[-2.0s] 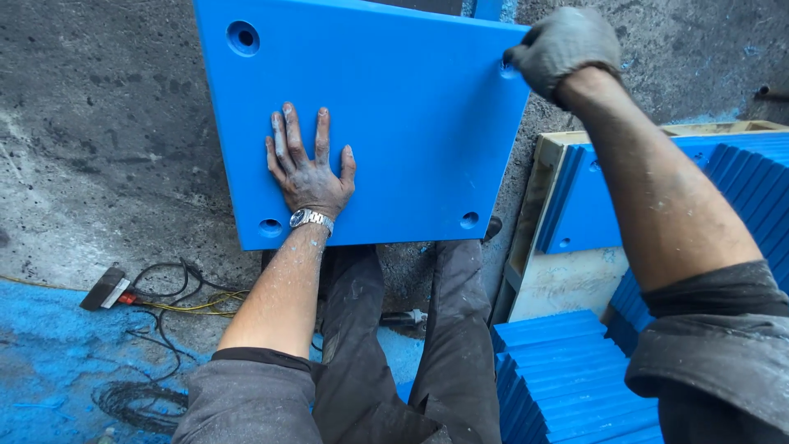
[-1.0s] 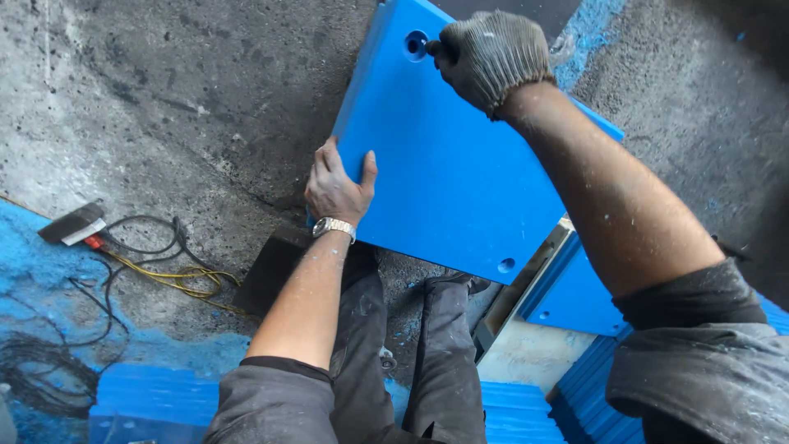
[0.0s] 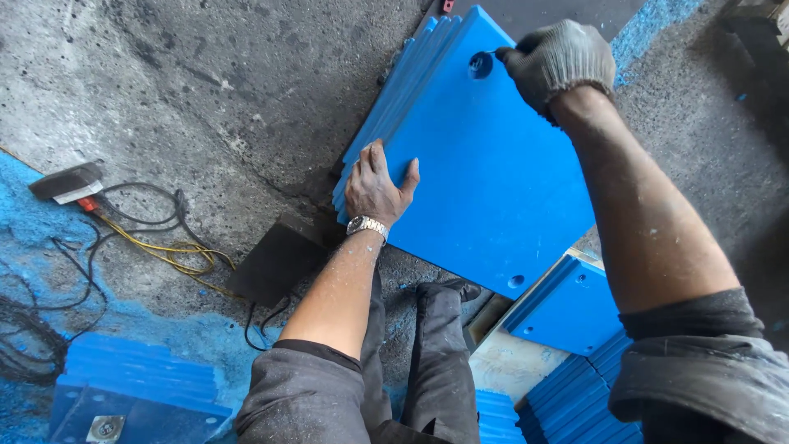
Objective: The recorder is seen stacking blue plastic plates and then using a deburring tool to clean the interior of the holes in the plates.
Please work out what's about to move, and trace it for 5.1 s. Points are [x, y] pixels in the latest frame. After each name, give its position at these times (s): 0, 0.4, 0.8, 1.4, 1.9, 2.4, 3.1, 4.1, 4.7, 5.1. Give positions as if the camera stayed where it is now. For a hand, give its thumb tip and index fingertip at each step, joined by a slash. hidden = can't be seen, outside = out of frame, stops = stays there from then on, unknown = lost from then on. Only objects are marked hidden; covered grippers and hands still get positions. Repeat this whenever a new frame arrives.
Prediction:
blue plastic plate with four holes: [491, 170] [491, 170] [491, 170] [491, 170] [491, 170] [504, 161] [475, 229] [559, 311] [596, 309] [605, 314]
small hand deburring tool: [501, 54] [479, 138] [397, 216] [407, 213] [397, 201] [532, 260] [541, 302] [553, 364] [577, 355] [588, 348]
left hand: [414, 161]/[378, 141] [417, 157]/[384, 138] [396, 231]/[351, 180] [399, 233]/[352, 184] [401, 231]/[354, 184] [390, 204]/[361, 176] [364, 272]/[348, 275] [503, 299]/[484, 290] [540, 318]/[517, 300] [550, 306]/[535, 281]
right hand: [499, 54]/[511, 56] [475, 145]/[488, 143] [401, 228]/[400, 213] [405, 222]/[420, 216] [389, 204]/[406, 201] [516, 264]/[531, 257] [528, 302]/[540, 300] [550, 360]/[547, 361] [577, 356]/[577, 358] [585, 349]/[594, 349]

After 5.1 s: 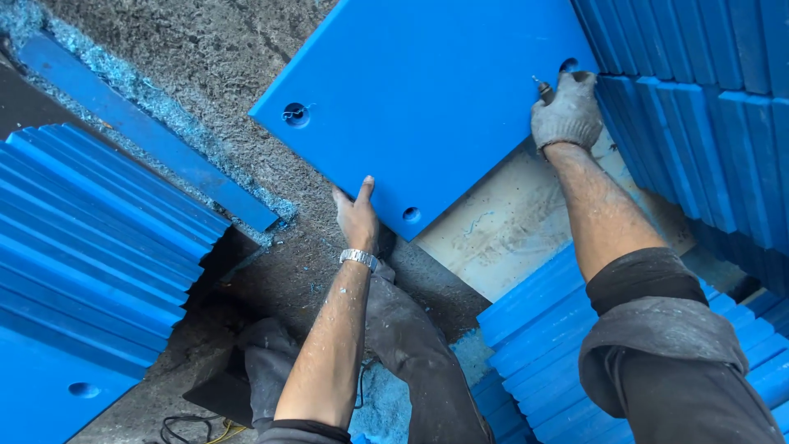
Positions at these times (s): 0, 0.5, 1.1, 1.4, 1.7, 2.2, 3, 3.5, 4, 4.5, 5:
blue plastic plate with four holes: [425, 72] [438, 95] stops
small hand deburring tool: [545, 91] [481, 163] [119, 354] [41, 436] [83, 402] [122, 394] [141, 381] [56, 401] [113, 398] [74, 412] outside
left hand: [369, 180]/[331, 177] [379, 242]/[383, 238] outside outside outside outside outside [78, 426]/outside [120, 425]/[33, 402] [126, 427]/[42, 399] [123, 429]/[44, 394]
right hand: [540, 101]/[560, 73] [465, 167]/[483, 166] [117, 380]/[151, 353] outside/[50, 417] [76, 415]/[100, 396] [106, 399]/[137, 387] [126, 389]/[160, 375] [50, 417]/[71, 394] [109, 415]/[123, 389] [72, 408]/[83, 420] outside

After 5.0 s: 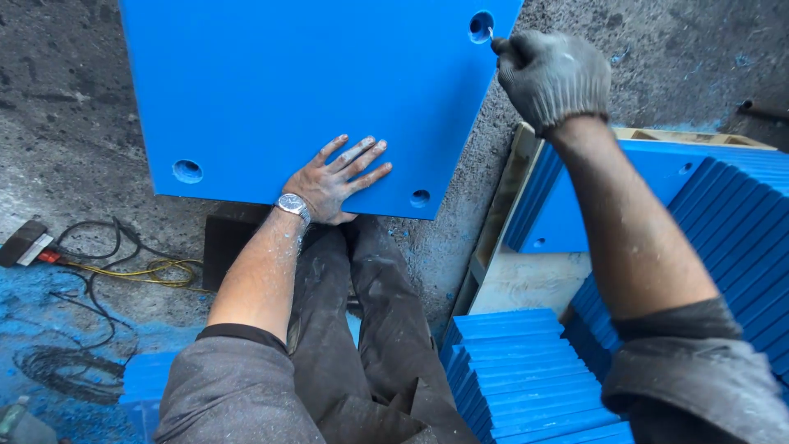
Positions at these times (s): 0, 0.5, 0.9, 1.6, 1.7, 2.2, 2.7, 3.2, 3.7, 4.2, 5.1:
small hand deburring tool: [497, 44] [483, 28] [502, 12] [505, 38] [479, 55] [250, 8] outside outside outside [205, 170] [207, 180]
left hand: [353, 225]/[390, 168] [349, 226]/[388, 170] [351, 226]/[388, 169] [350, 228]/[391, 172] [354, 226]/[393, 170] [211, 118]/[138, 75] [192, 117]/[138, 92] [194, 115]/[140, 89] [191, 117]/[141, 95] [209, 175]/[134, 129] [225, 184]/[144, 135]
right hand: [498, 50]/[510, 51] [491, 34]/[512, 22] [501, 12]/[524, 7] [501, 40]/[527, 60] [475, 54]/[489, 67] [246, 21]/[276, 13] outside outside outside [199, 181]/[224, 164] [197, 182]/[224, 181]

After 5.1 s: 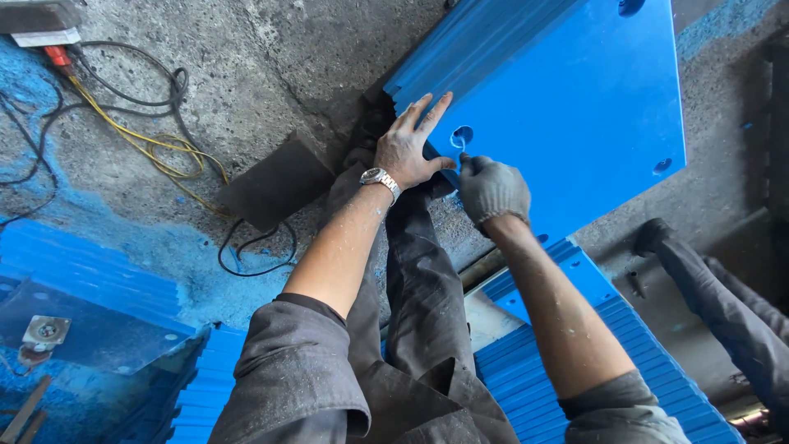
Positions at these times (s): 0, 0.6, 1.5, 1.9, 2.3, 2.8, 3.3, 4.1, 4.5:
blue plastic plate with four holes: [573, 123] [573, 123] [573, 140] [520, 199] [515, 280] [551, 291] [551, 302] [572, 313] [574, 317]
small hand deburring tool: [465, 159] [466, 163] [556, 246] [514, 286] [489, 337] [525, 337] [521, 333] stops
left hand: [457, 166]/[448, 94] [455, 168]/[449, 95] [481, 152]/[449, 119] [410, 181]/[399, 171] [455, 259]/[444, 257] [503, 267]/[485, 257] [520, 301]/[506, 286] [576, 281]/[593, 254] [576, 288]/[594, 264]
right hand: [465, 159]/[470, 168] [466, 154]/[468, 168] [542, 235]/[553, 249] [503, 288]/[504, 291] [483, 336]/[480, 338] [522, 335]/[515, 340] [522, 328]/[518, 330] [527, 325]/[515, 320] [521, 326]/[510, 322]

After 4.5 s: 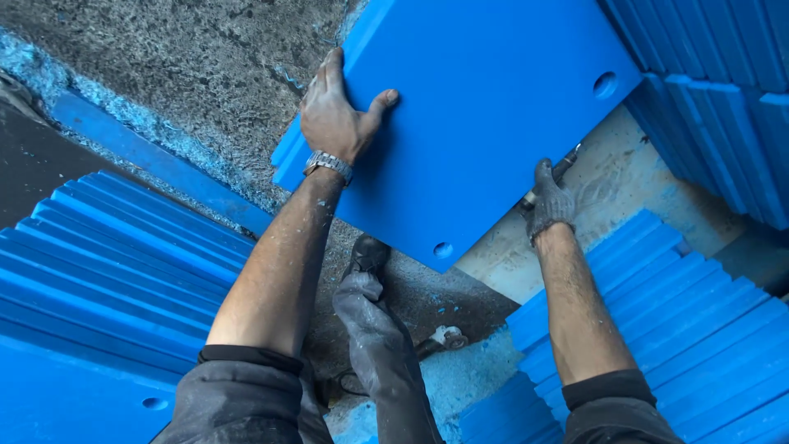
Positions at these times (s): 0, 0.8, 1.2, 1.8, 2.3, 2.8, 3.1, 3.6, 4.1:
blue plastic plate with four holes: [475, 105] [439, 123] [432, 128] [404, 169] [339, 223] stops
small hand deburring tool: [561, 168] [472, 258] [471, 257] [480, 255] [391, 318] [151, 436] [149, 416] [150, 417] [182, 404]
left hand: [395, 94]/[330, 46] [332, 155]/[291, 134] [326, 153]/[291, 131] [314, 147]/[302, 129] [315, 372]/[322, 365] outside/[86, 441] outside/[92, 434] [170, 443]/[107, 421] outside/[115, 420]
right hand: [542, 159]/[538, 168] [475, 241]/[465, 238] [473, 242]/[459, 236] [491, 238]/[468, 232] [387, 316]/[394, 328] outside/[164, 429] [151, 430]/[157, 411] [153, 434]/[164, 415] [171, 414]/[196, 399]

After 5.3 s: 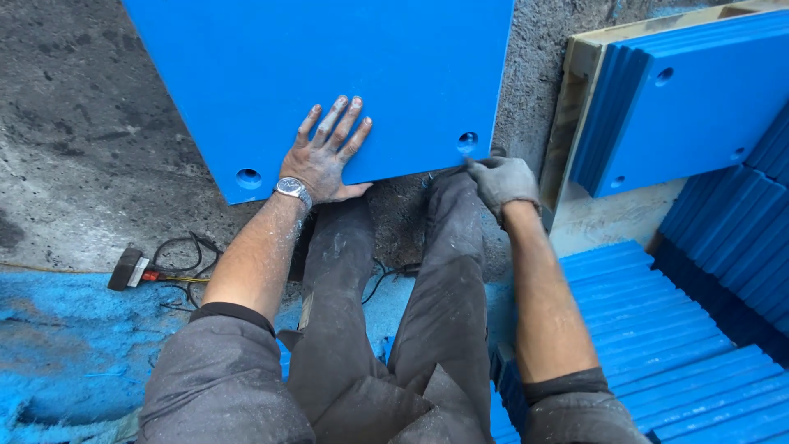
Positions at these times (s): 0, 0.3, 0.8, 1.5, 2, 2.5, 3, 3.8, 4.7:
small hand deburring tool: [471, 164] [495, 55] outside outside outside outside outside outside [245, 180]
left hand: [369, 189]/[369, 123] [367, 86]/[362, 36] [365, 63]/[355, 6] [367, 65]/[357, 9] [369, 65]/[360, 10] [233, 94]/[162, 63] [241, 111]/[185, 100] [248, 113]/[192, 101] [279, 187]/[211, 168]
right hand: [473, 157]/[481, 159] [495, 57]/[509, 62] outside outside outside outside outside outside [255, 192]/[255, 173]

